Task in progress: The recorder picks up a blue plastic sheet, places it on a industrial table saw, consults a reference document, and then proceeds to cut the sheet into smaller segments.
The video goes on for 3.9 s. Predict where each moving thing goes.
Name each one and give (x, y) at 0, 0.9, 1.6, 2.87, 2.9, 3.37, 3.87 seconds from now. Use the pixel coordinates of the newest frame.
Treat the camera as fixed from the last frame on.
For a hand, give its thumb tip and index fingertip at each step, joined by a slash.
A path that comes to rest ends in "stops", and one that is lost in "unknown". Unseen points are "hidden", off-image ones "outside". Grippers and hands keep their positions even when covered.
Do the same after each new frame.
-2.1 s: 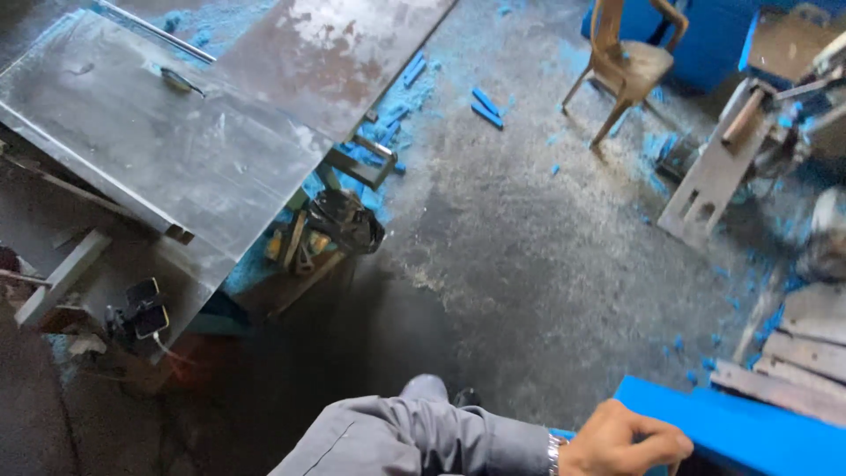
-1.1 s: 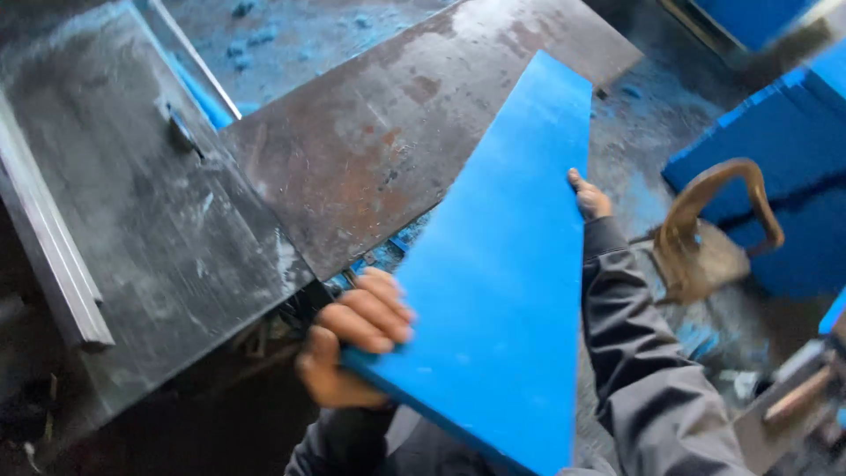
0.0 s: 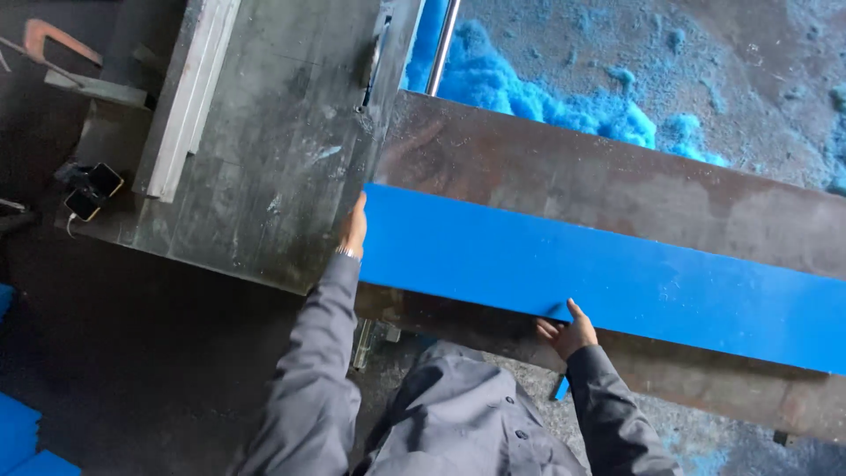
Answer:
long blue plastic sheet: (615, 280) (318, 281) stops
left hand: (362, 192)/(368, 223) (539, 154)/(540, 140) (585, 142)/(595, 94) (594, 137)/(570, 129) (593, 136)/(570, 130) (549, 109)/(544, 117) (488, 123)/(491, 131)
right hand: (573, 300)/(567, 324) (574, 202)/(565, 205) (635, 269)/(624, 268) (736, 156)/(741, 163) (734, 147)/(736, 155) unknown

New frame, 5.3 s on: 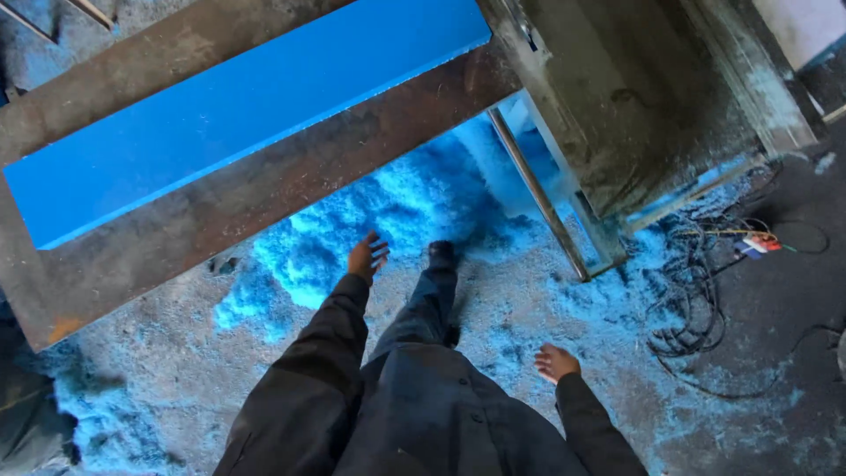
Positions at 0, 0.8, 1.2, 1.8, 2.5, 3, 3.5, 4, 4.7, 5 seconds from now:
long blue plastic sheet: (251, 106) (251, 106) (251, 106) (388, 135) (397, 138) (405, 164) (500, 72) (529, 23) (547, 9) outside
rusty metal sliding saw table: (231, 139) (294, 98) (324, 138) (377, 114) (406, 25) stops
left hand: (375, 234)/(382, 239) (362, 158)/(375, 150) (401, 204)/(410, 198) (429, 209)/(436, 221) (234, 204)/(199, 240) unknown
right hand: (544, 347)/(540, 352) (621, 260)/(618, 266) (602, 195)/(599, 202) (553, 105)/(545, 126) (559, 101)/(564, 125) (566, 104)/(569, 128) (643, 29)/(641, 63) outside/(655, 16) outside/(651, 0) outside

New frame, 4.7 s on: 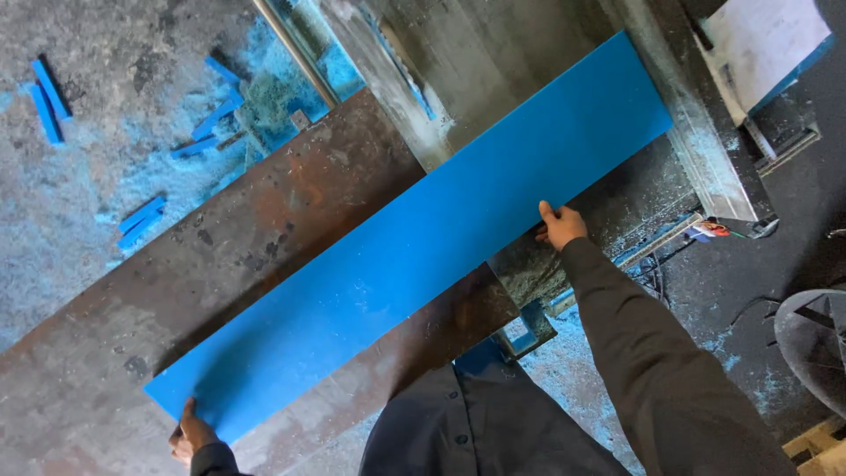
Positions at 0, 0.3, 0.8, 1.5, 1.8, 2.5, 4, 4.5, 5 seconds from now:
long blue plastic sheet: (423, 238) (423, 228) (416, 218) (418, 219) (422, 211) (428, 219) (333, 226) stops
left hand: (189, 403)/(183, 429) (173, 383)/(166, 403) (172, 370)/(151, 391) (185, 384)/(165, 398) (194, 373)/(165, 394) (219, 380)/(166, 406) (280, 315)/(244, 325) (530, 256)/(510, 242) (663, 254)/(648, 240)
right hand: (541, 204)/(543, 208) (542, 199)/(543, 201) (540, 193)/(547, 194) (539, 184)/(552, 183) (536, 175)/(564, 162) (499, 170)/(503, 110) (553, 241)/(570, 224) (591, 318)/(590, 324) (655, 329)/(645, 332)

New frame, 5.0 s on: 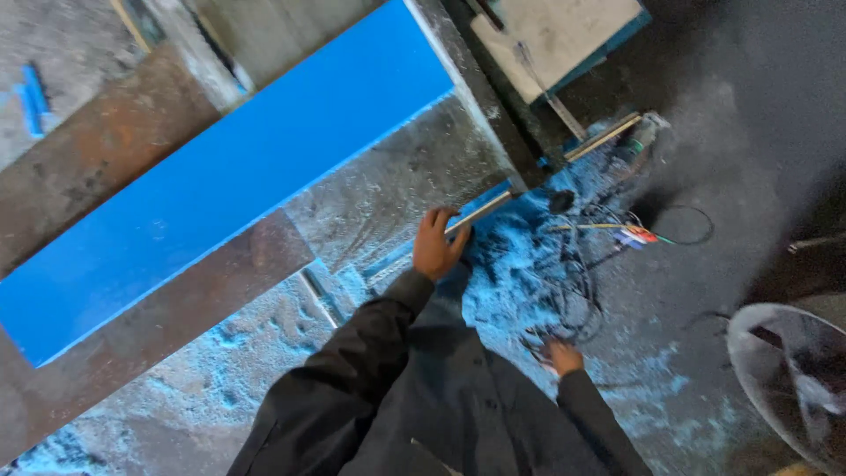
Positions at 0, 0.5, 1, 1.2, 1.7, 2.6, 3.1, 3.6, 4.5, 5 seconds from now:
white printed paper document: (555, 33) (555, 33) (555, 33) (555, 33) outside (590, 49) (635, 19) (607, 33) outside outside
left hand: (466, 233)/(456, 218) (595, 115)/(587, 96) (608, 113)/(596, 101) (604, 112)/(594, 99) (612, 108)/(605, 94) (614, 103)/(606, 94) (618, 108)/(610, 97) (609, 109)/(601, 100) (606, 107)/(597, 97) (605, 102)/(597, 94)
right hand: (550, 343)/(542, 346) (625, 249)/(622, 254) (663, 110)/(666, 112) (675, 66)/(678, 73) (681, 54)/(677, 63) (634, 120)/(628, 118) (608, 91)/(601, 83) (637, 91)/(630, 91) (688, 28)/(688, 30) (678, 32)/(699, 18)

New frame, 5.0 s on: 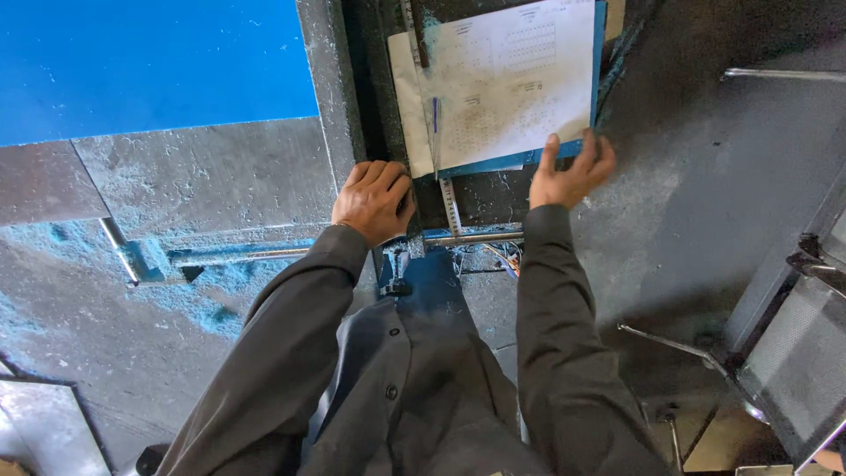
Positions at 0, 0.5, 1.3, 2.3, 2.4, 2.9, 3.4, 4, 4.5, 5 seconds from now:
white printed paper document: (493, 87) (499, 83) (454, 87) (457, 90) (457, 91) (456, 88) (457, 88) (510, 79) (529, 73) (529, 73)
left hand: (410, 197)/(404, 185) (410, 194)/(404, 184) (415, 198)/(410, 180) (414, 202)/(411, 175) (414, 202)/(411, 175) (411, 197)/(410, 176) (414, 198)/(412, 174) (416, 186)/(408, 180) (449, 197)/(438, 176) (217, 293)/(206, 276)
right hand: (557, 139)/(589, 132) (519, 145)/(533, 139) (411, 175)/(412, 165) (408, 175)/(406, 162) (407, 175)/(406, 162) (407, 175)/(406, 160) (408, 173)/(408, 159) (574, 150)/(588, 139) (531, 193)/(545, 181) (367, 234)/(380, 222)

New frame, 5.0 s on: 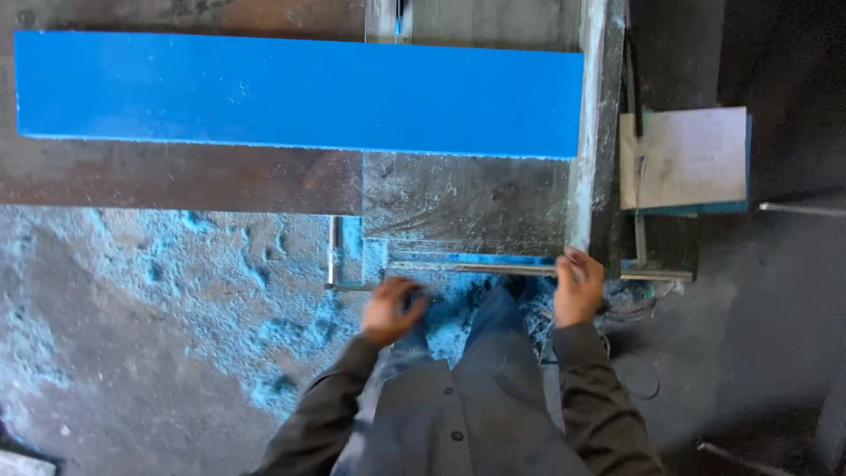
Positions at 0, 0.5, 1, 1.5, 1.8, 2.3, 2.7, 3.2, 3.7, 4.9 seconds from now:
long blue plastic sheet: (301, 93) (301, 93) (336, 121) (354, 121) (355, 120) (347, 118) (350, 115) (336, 113) (342, 113) (352, 113)
left hand: (423, 301)/(414, 286) (297, 222)/(283, 209) (312, 182)/(293, 125) (313, 164)/(298, 106) (312, 165)/(298, 107) (310, 166)/(297, 104) (308, 163)/(296, 98) (310, 163)/(300, 98) stops
right hand: (561, 260)/(571, 251) (471, 191)/(482, 166) (490, 173)/(504, 125) (498, 174)/(514, 122) (497, 173)/(511, 122) (492, 161)/(508, 110) (492, 158)/(507, 106) (483, 160)/(509, 107) stops

